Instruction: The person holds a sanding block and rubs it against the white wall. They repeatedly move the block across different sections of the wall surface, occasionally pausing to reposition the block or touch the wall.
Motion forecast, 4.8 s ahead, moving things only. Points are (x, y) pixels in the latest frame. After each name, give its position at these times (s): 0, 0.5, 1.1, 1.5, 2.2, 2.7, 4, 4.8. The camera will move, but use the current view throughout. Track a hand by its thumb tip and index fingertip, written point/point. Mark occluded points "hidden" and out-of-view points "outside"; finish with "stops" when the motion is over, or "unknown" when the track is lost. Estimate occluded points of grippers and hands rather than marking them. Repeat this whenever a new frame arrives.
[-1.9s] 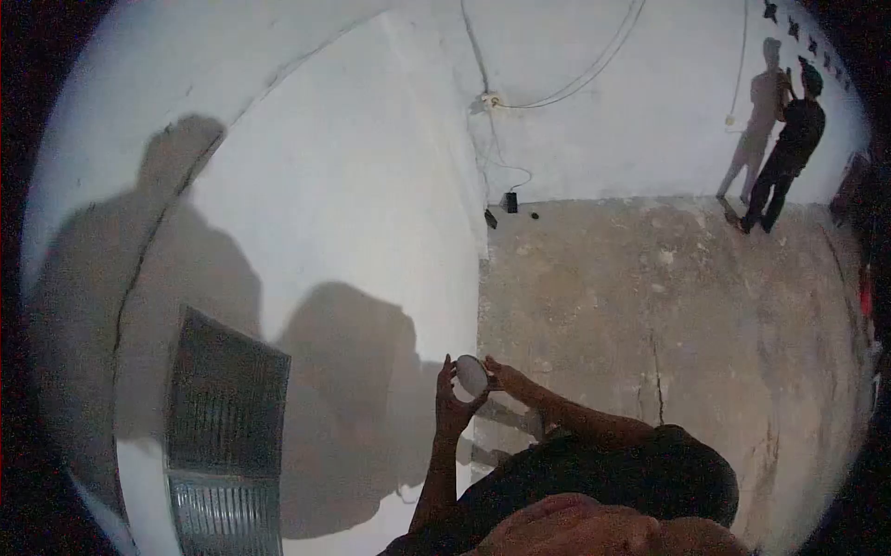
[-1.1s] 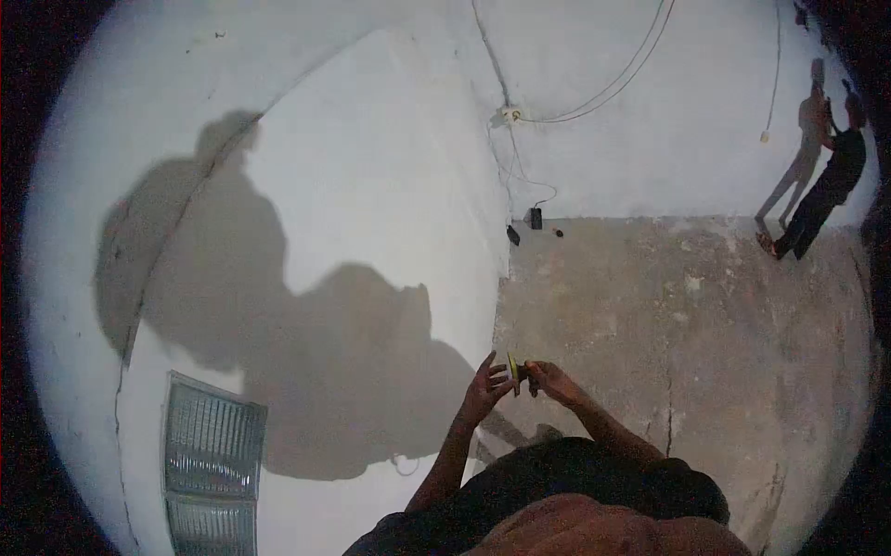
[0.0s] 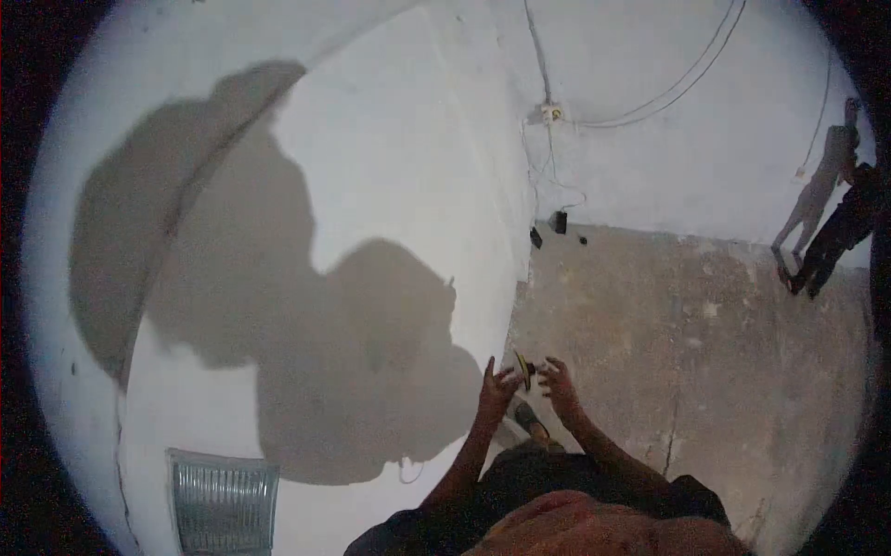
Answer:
round yellow and black sanding pad: (525, 370) (491, 336) (428, 263) (425, 227) (417, 233) (449, 311) (471, 326) (468, 205)
left hand: (517, 377)/(490, 357) (499, 357)/(458, 325) (464, 321)/(427, 294) (454, 303)/(427, 277) (454, 299)/(428, 275) (455, 327)/(411, 303) (479, 337)/(447, 298) (445, 257)/(422, 235)
right hand: (546, 374)/(544, 360) (513, 335)/(498, 324) (436, 267)/(432, 246) (421, 252)/(414, 228) (405, 252)/(416, 225) (457, 297)/(453, 299) (485, 339)/(485, 325) (479, 207)/(475, 198)

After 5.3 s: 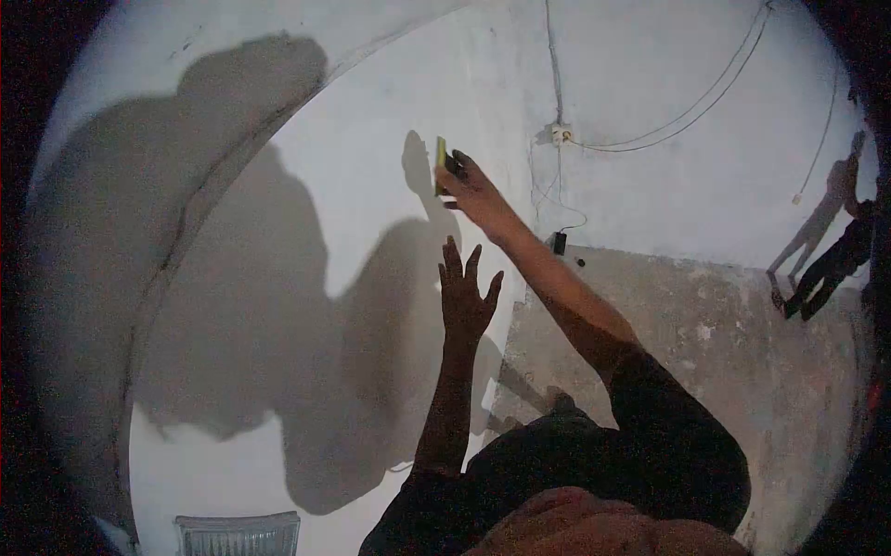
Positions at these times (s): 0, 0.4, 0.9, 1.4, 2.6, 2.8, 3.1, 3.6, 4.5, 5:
round yellow and black sanding pad: (443, 165) (392, 171) (395, 160) (398, 103) (413, 163) (401, 195) (409, 203) (423, 203) (435, 207) (458, 286)
left hand: (499, 275)/(473, 247) (498, 289)/(465, 261) (491, 283)/(466, 258) (488, 292)/(469, 269) (489, 308)/(468, 287) (486, 323)/(461, 297) (495, 308)/(474, 285) (495, 313)/(475, 289) (489, 321)/(468, 298) (472, 313)/(426, 279)
right hand: (438, 170)/(452, 159) (386, 189)/(414, 153) (388, 180)/(409, 144) (389, 116)/(405, 86) (407, 180)/(424, 150) (397, 222)/(410, 180) (405, 223)/(415, 189) (401, 226)/(405, 195) (441, 191)/(431, 198) (485, 261)/(464, 281)

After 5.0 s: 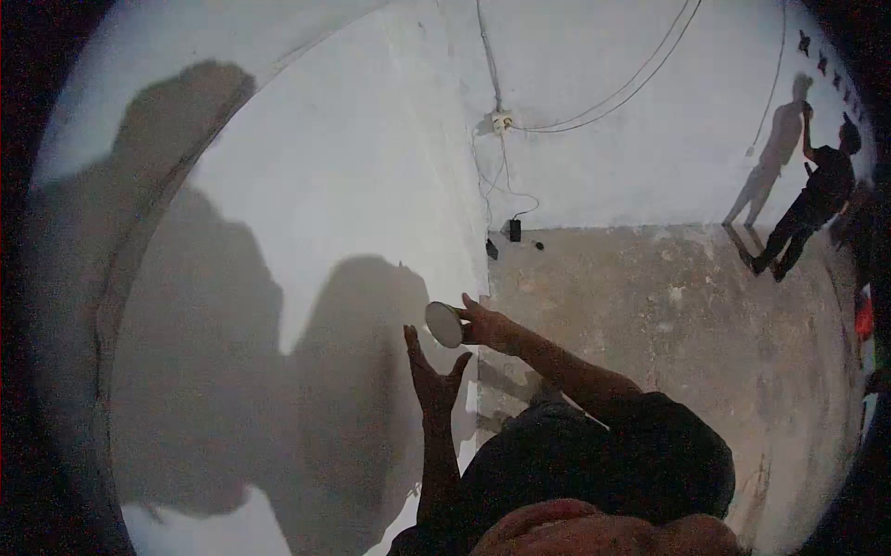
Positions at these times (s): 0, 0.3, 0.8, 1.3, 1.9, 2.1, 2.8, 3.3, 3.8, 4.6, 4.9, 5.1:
round yellow and black sanding pad: (444, 324) (450, 330) (461, 337) (473, 363) (465, 332) (461, 321) (405, 246) (429, 224) (434, 217) (421, 253) (416, 291) (398, 316)
left hand: (470, 355)/(411, 329) (476, 344)/(422, 312) (485, 355)/(435, 324) (499, 376)/(446, 342) (486, 338)/(429, 313) (488, 328)/(428, 298) (457, 330)/(414, 310) (461, 320)/(416, 301) (478, 295)/(438, 271) (491, 303)/(449, 279) (499, 363)/(456, 339) (493, 416)/(450, 393)
right hand: (468, 294)/(447, 314) (472, 300)/(451, 323) (484, 307)/(460, 329) (492, 333)/(473, 351) (481, 331)/(471, 338) (472, 314)/(466, 325) (414, 250)/(418, 249) (437, 216)/(436, 234) (438, 212)/(437, 227) (425, 264)/(421, 246) (426, 288)/(419, 298) (399, 322)/(402, 316)

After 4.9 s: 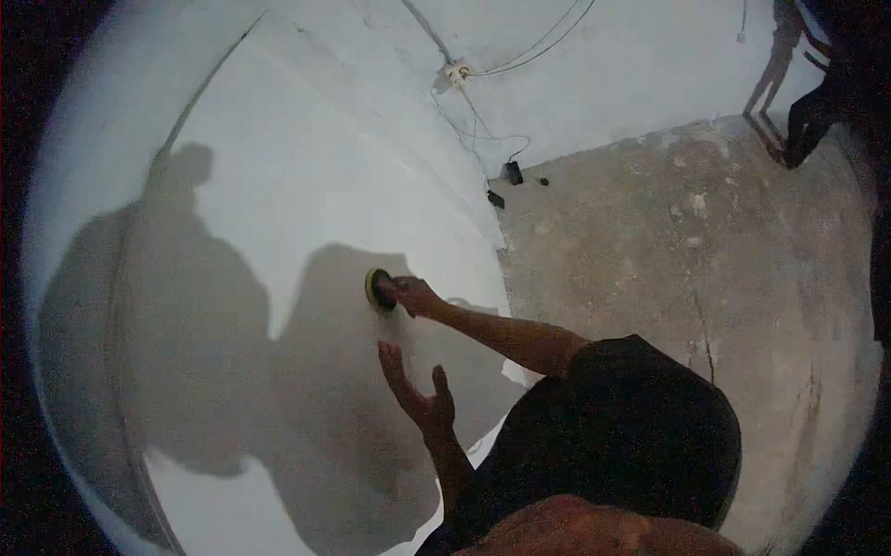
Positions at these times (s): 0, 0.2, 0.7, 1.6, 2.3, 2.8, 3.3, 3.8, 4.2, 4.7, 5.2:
round yellow and black sanding pad: (380, 291) (372, 316) (380, 395) (460, 349) (682, 305) (536, 466) (588, 432) (603, 390) (610, 361) (538, 341) (434, 259)
left hand: (439, 365)/(392, 348) (439, 418)/(394, 401) (451, 491)/(414, 480) (457, 522)/(419, 519) (472, 516)/(435, 509) (542, 503)/(511, 448) (589, 458)/(579, 409) (607, 412)/(591, 363) (619, 377)/(590, 333) (543, 351)/(504, 332) (452, 276)/(392, 254)
right hand: (384, 288)/(389, 294) (370, 325)/(380, 314) (384, 401)/(389, 394) (459, 362)/(445, 355) (684, 320)/(669, 314) (548, 476)/(545, 473) (594, 446)/(588, 441) (606, 401)/(601, 406) (620, 365)/(615, 372) (559, 352)/(540, 327) (444, 259)/(438, 242)

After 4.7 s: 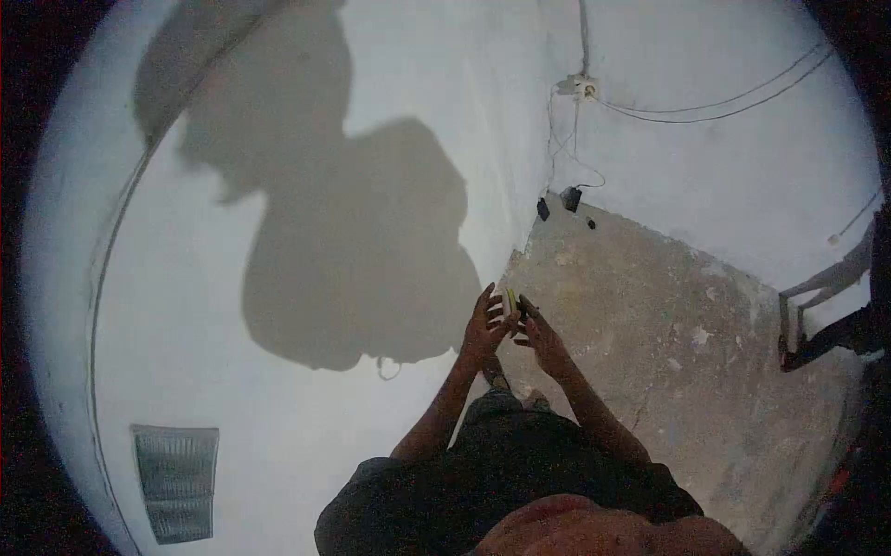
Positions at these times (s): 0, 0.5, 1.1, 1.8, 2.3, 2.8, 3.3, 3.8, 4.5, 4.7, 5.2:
round yellow and black sanding pad: (515, 307) (479, 197) (443, 162) (447, 158) (450, 153) (444, 167) (431, 172) (432, 148) (429, 143) (404, 151) (425, 126)
left hand: (514, 316)/(493, 287) (486, 213)/(455, 167) (467, 206)/(436, 172) (467, 197)/(440, 169) (471, 206)/(452, 175) (452, 219)/(435, 191) (446, 231)/(431, 203) (445, 238)/(428, 211) (464, 246)/(449, 215) (462, 255)/(449, 229) (465, 245)/(454, 217)
right hand: (526, 323)/(523, 299) (488, 200)/(490, 188) (430, 183)/(448, 158) (439, 161)/(456, 146) (437, 168)/(457, 144) (442, 184)/(438, 160) (433, 175)/(437, 161) (427, 160)/(436, 154) (421, 148)/(437, 134) (397, 169)/(412, 141) (416, 145)/(430, 119)

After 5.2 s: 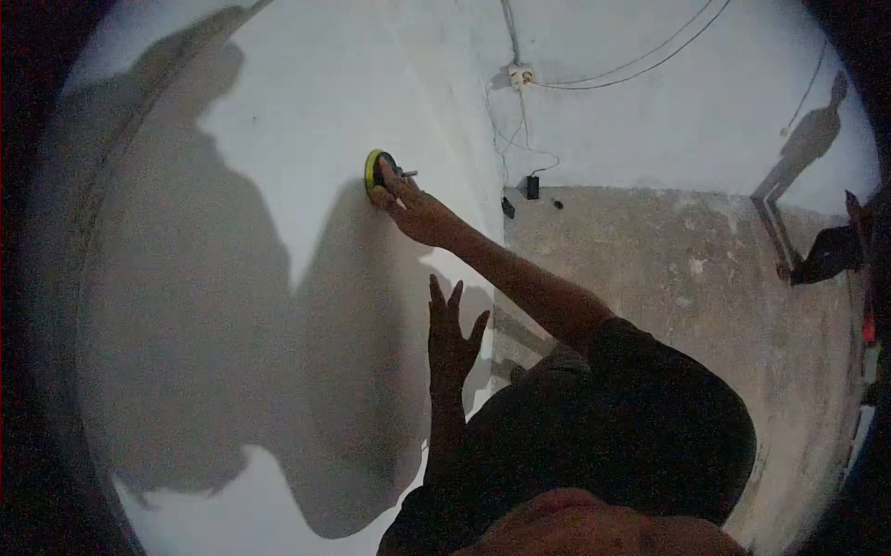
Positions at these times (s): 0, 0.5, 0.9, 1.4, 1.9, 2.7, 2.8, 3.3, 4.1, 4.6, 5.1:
round yellow and black sanding pad: (380, 178) (371, 206) (405, 213) (403, 244) (416, 252) (447, 290) (492, 297) (619, 424) (503, 449) (510, 445) (595, 368)
left hand: (483, 314)/(457, 284) (486, 313)/(460, 283) (482, 316)/(457, 289) (475, 318)/(447, 291) (479, 329)/(452, 302) (499, 370)/(465, 344) (513, 376)/(478, 349) (645, 448)/(609, 392) (532, 467)/(472, 428) (529, 472)/(488, 423) (616, 398)/(602, 328)
right hand: (377, 208)/(382, 166) (377, 239)/(378, 191) (407, 233)/(408, 208) (406, 246)/(404, 238) (416, 245)/(423, 243) (467, 290)/(447, 275) (514, 294)/(490, 282) (648, 409)/(616, 402) (526, 427)/(500, 421) (527, 439)/(514, 438) (595, 369)/(574, 355)

